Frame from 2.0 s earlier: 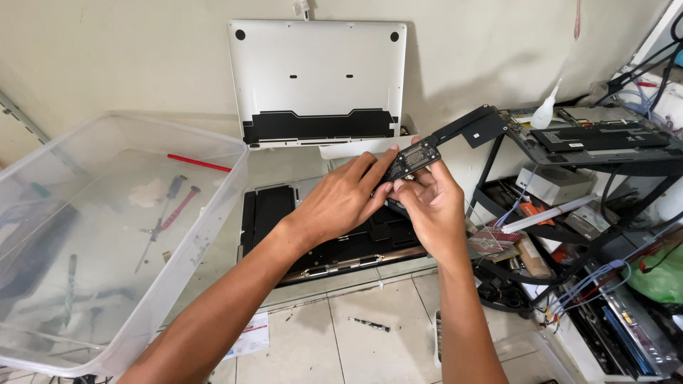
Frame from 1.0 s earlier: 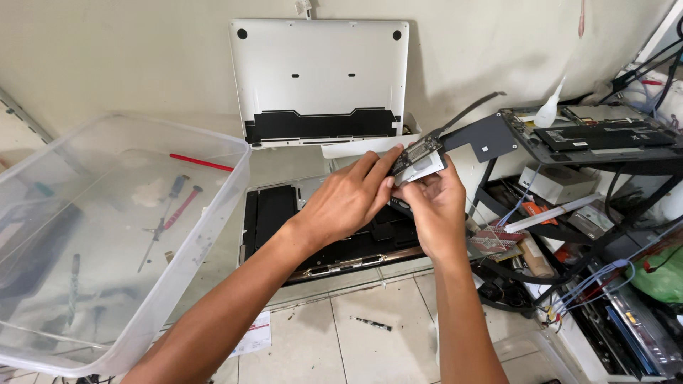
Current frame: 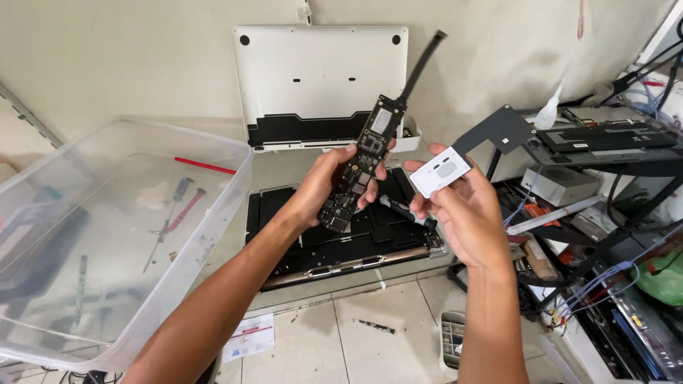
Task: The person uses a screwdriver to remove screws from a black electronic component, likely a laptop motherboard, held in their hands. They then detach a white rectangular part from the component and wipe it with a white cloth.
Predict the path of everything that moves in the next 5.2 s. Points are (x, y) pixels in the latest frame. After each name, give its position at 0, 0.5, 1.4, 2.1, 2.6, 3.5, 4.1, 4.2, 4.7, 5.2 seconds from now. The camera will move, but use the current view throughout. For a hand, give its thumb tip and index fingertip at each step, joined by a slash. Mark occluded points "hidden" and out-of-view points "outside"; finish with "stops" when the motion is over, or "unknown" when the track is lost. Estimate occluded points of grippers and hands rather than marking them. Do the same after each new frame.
black logic board with ribbon cable: (363, 163) (365, 175) (372, 184) (372, 184) (372, 185) (370, 179) (371, 186) stops
black heatsink with white rectangular plate: (461, 151) (454, 152) (451, 155) (452, 155) (452, 156) (454, 152) (444, 155) stops
left hand: (353, 139)/(386, 165) (358, 153)/(388, 178) (362, 160)/(397, 189) (365, 159)/(396, 190) (366, 160)/(398, 189) (370, 147)/(409, 169) (370, 157)/(402, 181) stops
right hand: (431, 197)/(431, 150) (430, 206)/(424, 153) (428, 214)/(419, 156) (429, 214)/(419, 157) (429, 213)/(420, 158) (430, 204)/(421, 155) (426, 210)/(417, 163) stops

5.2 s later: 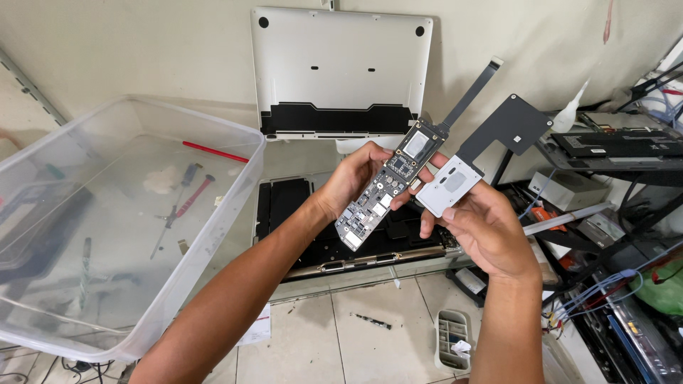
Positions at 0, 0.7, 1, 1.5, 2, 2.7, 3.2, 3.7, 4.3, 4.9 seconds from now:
black logic board with ribbon cable: (391, 185) (391, 184) (391, 185) (392, 185) (392, 185) (396, 172) (398, 162) stops
black heatsink with white rectangular plate: (468, 156) (468, 156) (468, 156) (469, 156) (469, 156) (502, 149) (484, 139) (478, 136) (473, 133) (484, 130)
left hand: (391, 152)/(430, 178) (390, 152)/(428, 180) (391, 152)/(429, 180) (391, 152)/(428, 178) (394, 152)/(428, 174) (389, 144)/(433, 157) (386, 135)/(430, 138) (387, 135)/(431, 140) (389, 137)/(432, 147) (395, 130)/(431, 162)
right hand: (444, 211)/(436, 159) (446, 210)/(434, 160) (447, 211)/(437, 162) (448, 211)/(438, 162) (448, 216)/(434, 164) (477, 206)/(467, 157) (450, 196)/(458, 144) (445, 194)/(451, 145) (443, 185)/(458, 135) (451, 180)/(463, 135)

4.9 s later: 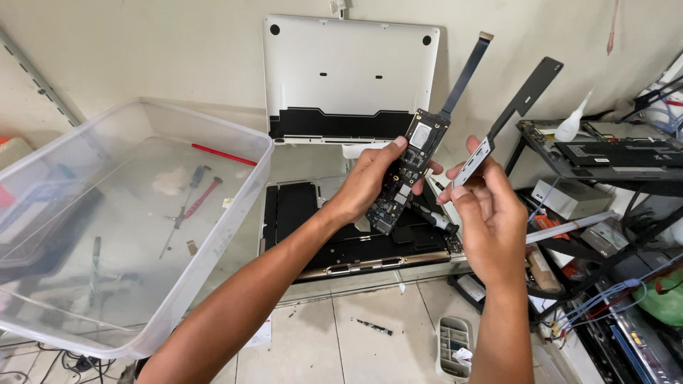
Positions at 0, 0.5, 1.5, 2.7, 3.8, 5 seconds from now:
black logic board with ribbon cable: (407, 172) (403, 171) (413, 173) (425, 196) (423, 200) (421, 202)
black heatsink with white rectangular plate: (491, 138) (492, 137) (494, 131) (452, 129) (436, 129) (433, 126)
left hand: (404, 136)/(438, 167) (398, 136)/(436, 163) (405, 153)/(435, 143) (424, 179)/(444, 160) (422, 181)/(439, 165) (421, 180)/(437, 165)
right hand: (458, 186)/(469, 142) (461, 186)/(470, 142) (457, 181)/(481, 153) (434, 182)/(465, 144) (430, 187)/(454, 147) (425, 183)/(443, 148)

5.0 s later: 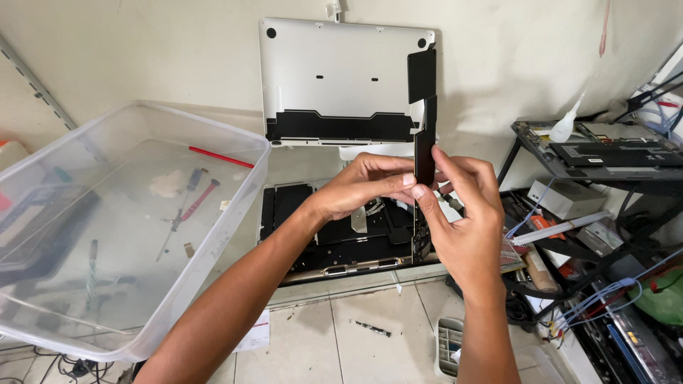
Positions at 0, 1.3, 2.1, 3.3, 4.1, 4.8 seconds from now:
black logic board with ribbon cable: (417, 203) (417, 170) (410, 174) hidden (331, 225) hidden
black heatsink with white rectangular plate: (428, 128) (511, 143) (504, 133) (413, 166) (360, 181) (321, 207)
left hand: (417, 181)/(433, 166) (417, 183)/(415, 152) (429, 186)/(421, 157) (371, 190)/(360, 181) (366, 171)/(368, 180) (346, 195)/(349, 184)
right hand: (420, 184)/(438, 150) (448, 179)/(435, 180) (440, 171)/(428, 165) (411, 183)/(393, 178) (375, 192)/(369, 196) (361, 206)/(365, 215)

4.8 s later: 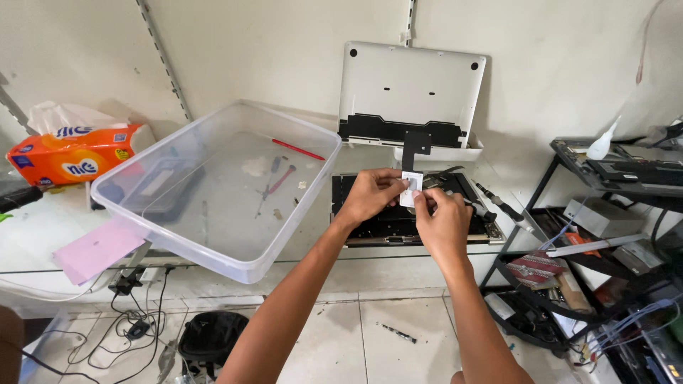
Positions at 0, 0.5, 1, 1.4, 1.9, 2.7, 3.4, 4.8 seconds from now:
black heatsink with white rectangular plate: (410, 171) (399, 184) (394, 187) (393, 197) (391, 196) outside outside (414, 191)
white tissue: (66, 117) (66, 117) (66, 117) (66, 117) (66, 117) (254, 101) (215, 76) (460, 240)
left hand: (404, 185)/(406, 178) (393, 184)/(391, 168) (393, 187)/(395, 173) (392, 191)/(396, 187) (394, 181)/(397, 179) (236, 102)/(238, 73) outside (411, 211)/(388, 199)
right hand: (417, 195)/(419, 203) (410, 199)/(416, 208) (407, 198)/(415, 207) (404, 206)/(414, 211) (407, 200)/(411, 192) (321, 116)/(312, 100) (316, 97)/(313, 74) (466, 189)/(459, 195)

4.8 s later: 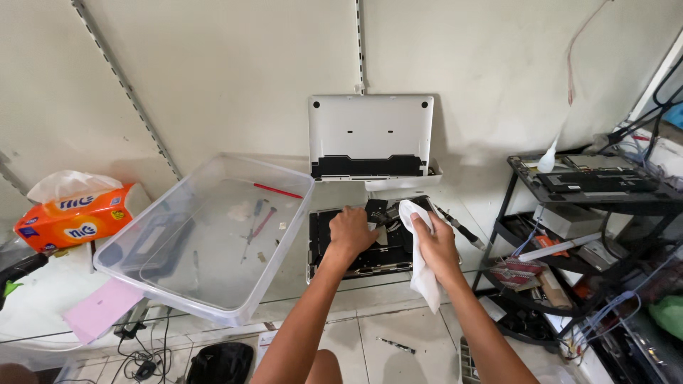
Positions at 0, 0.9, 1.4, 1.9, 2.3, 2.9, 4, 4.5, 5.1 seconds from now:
black heatsink with white rectangular plate: (374, 217) (376, 205) (380, 211) (380, 211) (383, 211) (387, 211) (383, 213) (378, 210) (375, 210)
white tissue: (420, 254) (410, 252) (399, 260) (392, 261) (390, 262) (387, 262) (382, 253) (378, 253) (376, 254)
left hand: (378, 231)/(357, 222) (390, 221)/(379, 209) (367, 221)/(393, 215) (368, 222)/(386, 218) (374, 220)/(386, 213) (375, 224)/(380, 219) (369, 225)/(388, 221) (366, 221)/(389, 212) (368, 222)/(387, 225)
right hand: (412, 214)/(409, 219) (420, 224)/(414, 218) (409, 227)/(404, 224) (387, 230)/(390, 222) (389, 231)/(393, 231) (389, 229)/(394, 230) (392, 230)/(394, 223) (388, 233)/(383, 224) (383, 233)/(382, 225)

